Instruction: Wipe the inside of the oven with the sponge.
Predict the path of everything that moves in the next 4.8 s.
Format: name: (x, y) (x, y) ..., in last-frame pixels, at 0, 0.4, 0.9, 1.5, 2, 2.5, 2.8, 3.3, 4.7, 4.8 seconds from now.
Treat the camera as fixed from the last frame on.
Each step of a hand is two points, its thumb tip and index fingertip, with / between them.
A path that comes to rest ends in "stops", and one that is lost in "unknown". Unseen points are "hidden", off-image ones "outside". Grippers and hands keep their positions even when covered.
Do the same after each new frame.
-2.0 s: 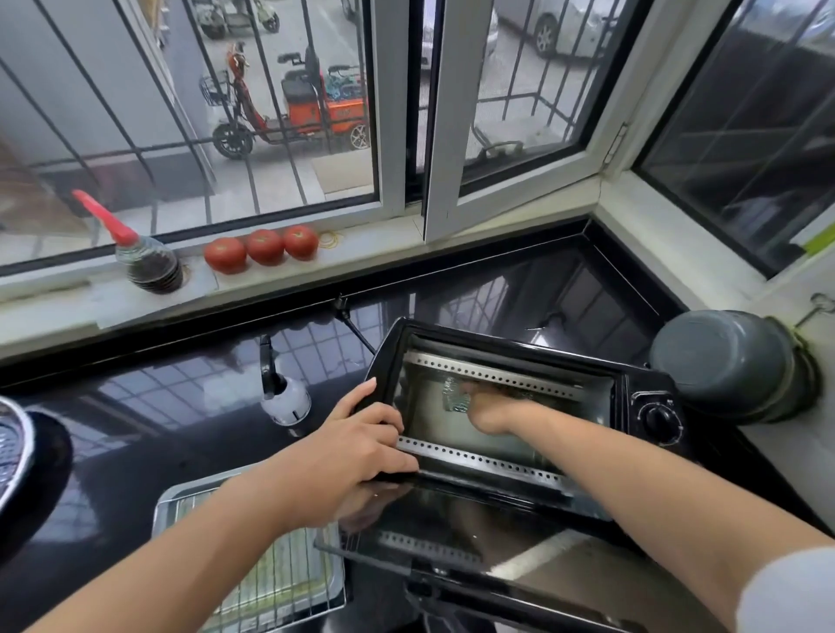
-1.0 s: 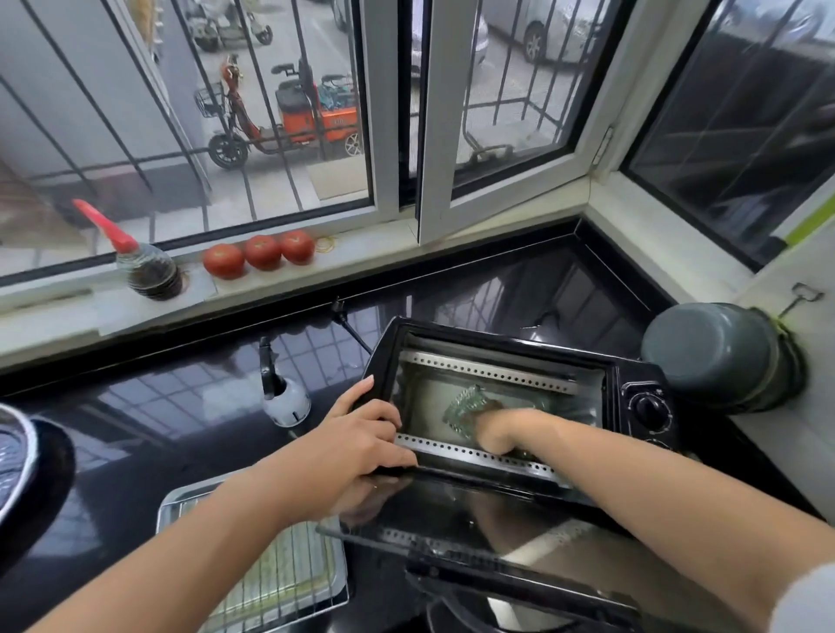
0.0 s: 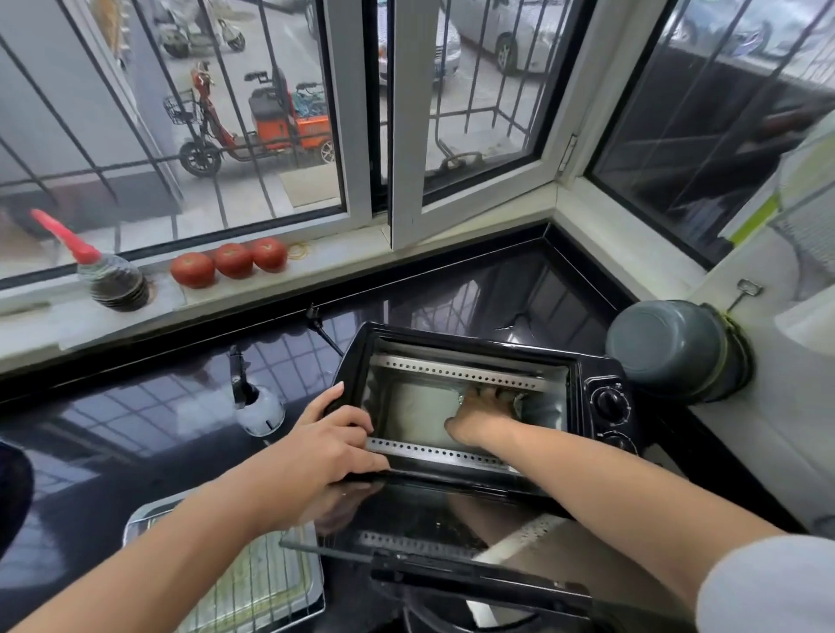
green scouring sponge: (478, 395) (488, 396) (487, 398) (487, 400) (420, 391) (483, 400) (455, 439) hidden hidden hidden
left hand: (381, 465)/(390, 465) (383, 455)/(393, 461) (375, 464)/(389, 466) (384, 460)/(389, 459) (371, 471)/(394, 464) (388, 453)/(395, 459) (385, 449)/(397, 455) (357, 472)/(389, 467) (373, 461)/(395, 461) (376, 461)/(395, 460)
right hand: (453, 420)/(478, 381) (469, 424)/(484, 417) (459, 460)/(467, 468) (482, 432)/(488, 434) (416, 421)/(409, 389) (493, 432)/(492, 423) (476, 454)/(487, 458) (386, 423)/(386, 420) (460, 455)/(464, 459) (463, 451)/(461, 457)

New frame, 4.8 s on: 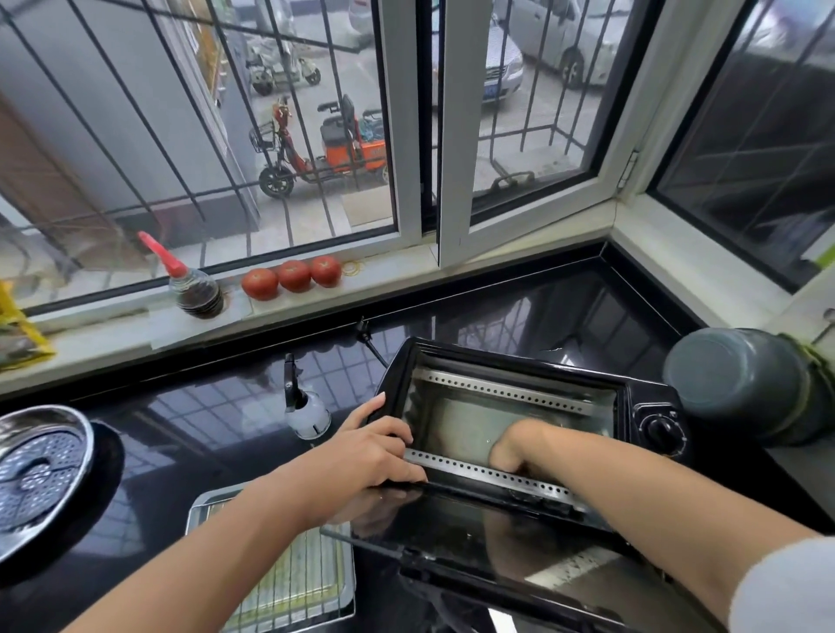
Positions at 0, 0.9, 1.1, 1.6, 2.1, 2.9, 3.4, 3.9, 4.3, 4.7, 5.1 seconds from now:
black toaster oven: (528, 442) (527, 442) (526, 442) (524, 448) (524, 444) (517, 444) (489, 456) (455, 458) (458, 450) stops
green scouring sponge: hidden (439, 414) (526, 431) (544, 456) (567, 487) (577, 496) (564, 495) (560, 473) (547, 465) (547, 458) (555, 477)
left hand: (407, 473)/(427, 475) (417, 463)/(432, 464) (419, 464)/(425, 471) (411, 490)/(422, 483) (410, 480)/(422, 480) (413, 485)/(420, 486) (388, 515)/(434, 502) (388, 493)/(459, 504) (390, 496)/(457, 503) stops
right hand: (499, 473)/(498, 479) (468, 438)/(450, 413) (542, 465)/(540, 448) (560, 454)/(570, 468) (563, 467)/(578, 478) (590, 469)/(582, 466) (604, 536)/(613, 516) (590, 509)/(589, 491) (606, 501)/(590, 484) (588, 490)/(582, 480) (603, 505)/(602, 488)

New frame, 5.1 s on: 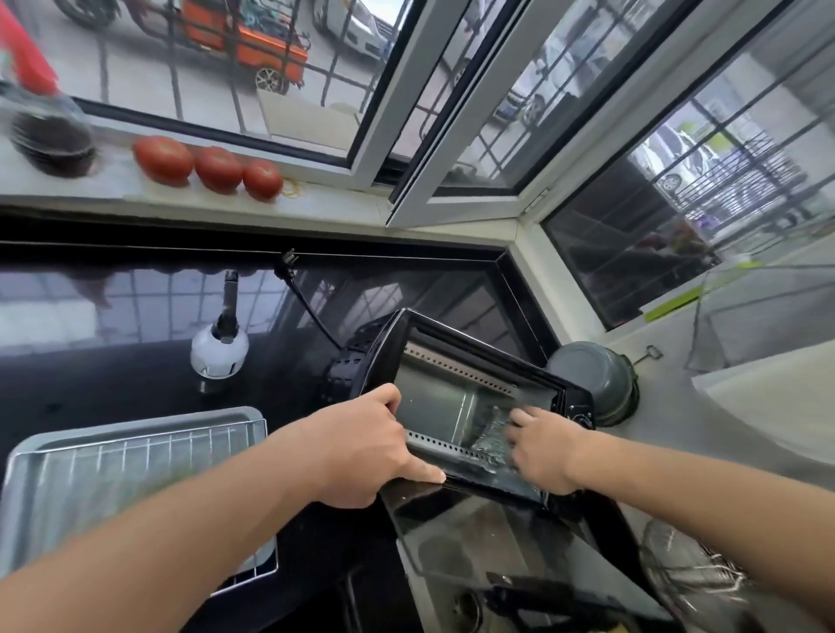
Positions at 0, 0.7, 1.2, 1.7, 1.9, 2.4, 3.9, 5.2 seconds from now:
black toaster oven: (470, 415) (464, 415) (464, 406) (463, 400) (462, 398) (464, 397) stops
green scouring sponge: (493, 439) (488, 450) (495, 449) (524, 419) (521, 418) (529, 415) (465, 395) (515, 384)
left hand: (389, 454)/(457, 459) (395, 451)/(458, 457) (396, 445)/(460, 452) (394, 435)/(455, 446) (399, 435)/(463, 443) (395, 436)/(453, 444) (401, 433)/(461, 433) (403, 425)/(469, 429)
right hand: (535, 461)/(527, 449) (535, 476)/(521, 467) (536, 463)/(519, 456) (538, 444)/(536, 440) (532, 444)/(521, 429) (549, 446)/(532, 424) (472, 418)/(465, 415) (523, 409)/(521, 389)

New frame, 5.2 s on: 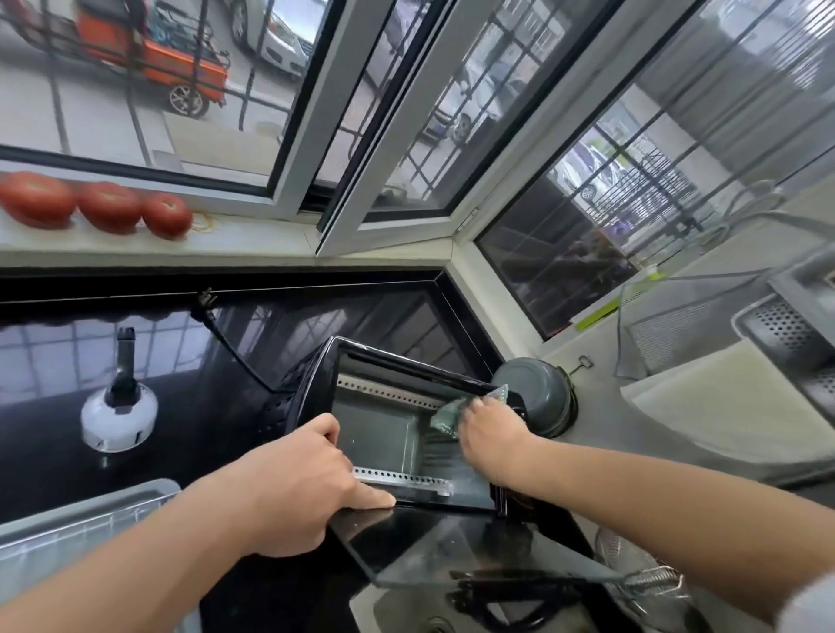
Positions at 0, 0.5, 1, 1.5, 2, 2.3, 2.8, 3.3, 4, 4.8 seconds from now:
black toaster oven: (404, 436) (408, 436) (412, 439) (409, 445) (409, 448) (410, 448) (420, 456) (436, 461) (448, 456) (446, 444)
green scouring sponge: (459, 412) (456, 415) (455, 440) (441, 476) (462, 504) (447, 496) (418, 479) (422, 425) (417, 417) hidden
left hand: (339, 484)/(411, 477) (339, 489)/(409, 482) (342, 485)/(414, 480) (344, 495)/(413, 490) (343, 499)/(409, 499) (333, 501)/(395, 506) (331, 525)/(398, 513) (326, 531)/(399, 520) (340, 517)/(413, 502) (350, 505)/(414, 489)
right hand: (468, 438)/(466, 416) (464, 441)/(457, 406) (472, 465)/(463, 448) (483, 479)/(470, 474) (485, 479)/(480, 502) (481, 484)/(474, 485) (424, 452)/(413, 448) (418, 419)/(424, 422) (424, 404)/(437, 407) (370, 411)/(377, 402)

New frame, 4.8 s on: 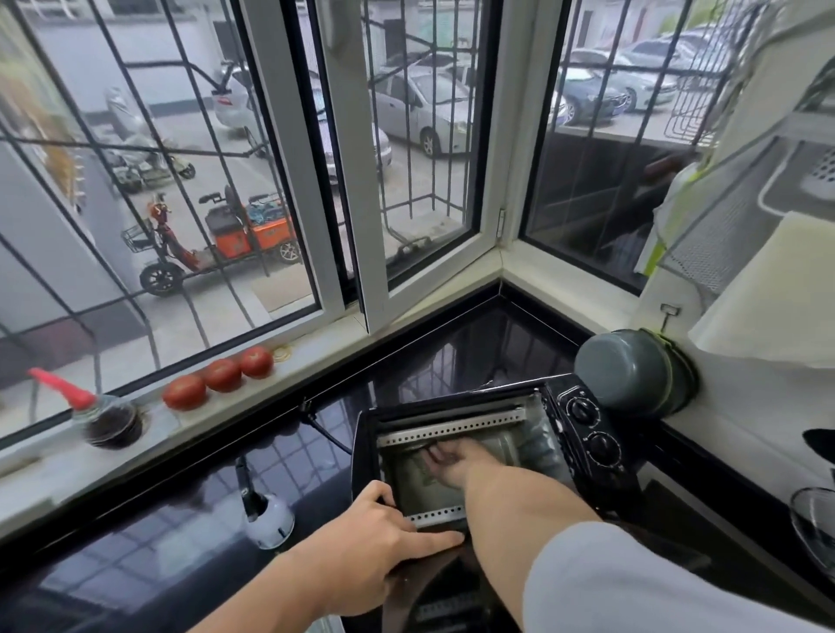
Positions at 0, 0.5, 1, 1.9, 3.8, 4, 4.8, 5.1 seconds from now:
black toaster oven: (488, 470) (486, 471) (483, 473) (488, 475) (483, 463) (482, 468) (464, 496) (443, 514)
green scouring sponge: hidden hidden hidden hidden (444, 457) (449, 463) (474, 495) (486, 503)
left hand: (412, 553)/(464, 524) (415, 561)/(446, 561) (411, 558)/(440, 556) (420, 558)/(461, 531) (412, 565)/(451, 551) (392, 579)/(393, 568) (402, 576)/(464, 549) (351, 563)/(427, 549)

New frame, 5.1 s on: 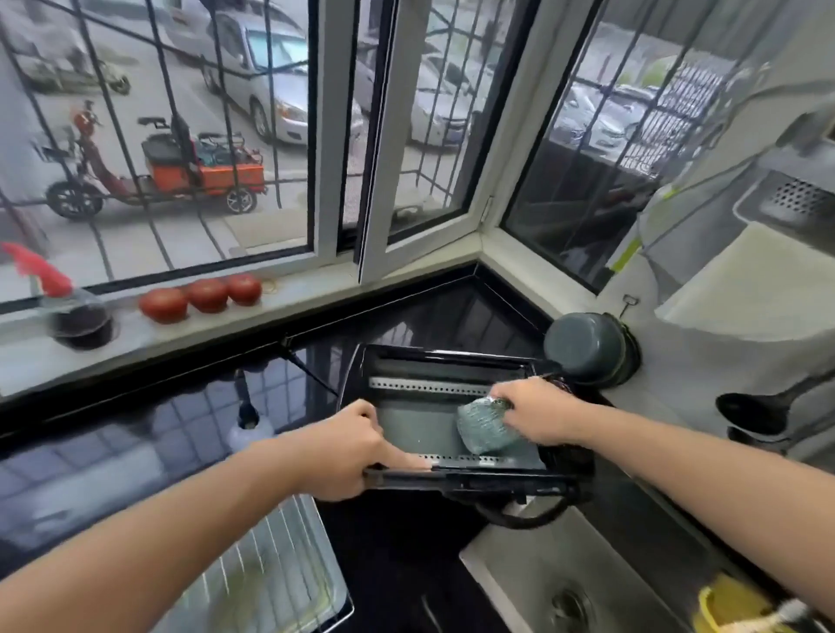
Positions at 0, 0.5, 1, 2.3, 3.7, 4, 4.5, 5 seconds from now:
black toaster oven: (459, 424) (464, 414) (468, 404) (465, 386) (460, 386) (457, 384) (468, 377) (474, 378)
green scouring sponge: (485, 426) hidden hidden (444, 381) (419, 373) (400, 364) hidden hidden
left hand: (370, 461)/(443, 451) (368, 442)/(392, 431) (351, 412)/(362, 387) (393, 381)/(379, 377) (402, 366)/(387, 367) (401, 369)/(383, 370) (410, 366)/(394, 360) (415, 360)/(401, 359)
right hand: (516, 412)/(499, 413) (489, 429)/(475, 432) (472, 423)/(483, 426) (472, 357)/(457, 360) (424, 406)/(388, 371) (420, 376)/(405, 356) (454, 419)/(449, 421) (485, 441)/(486, 436)

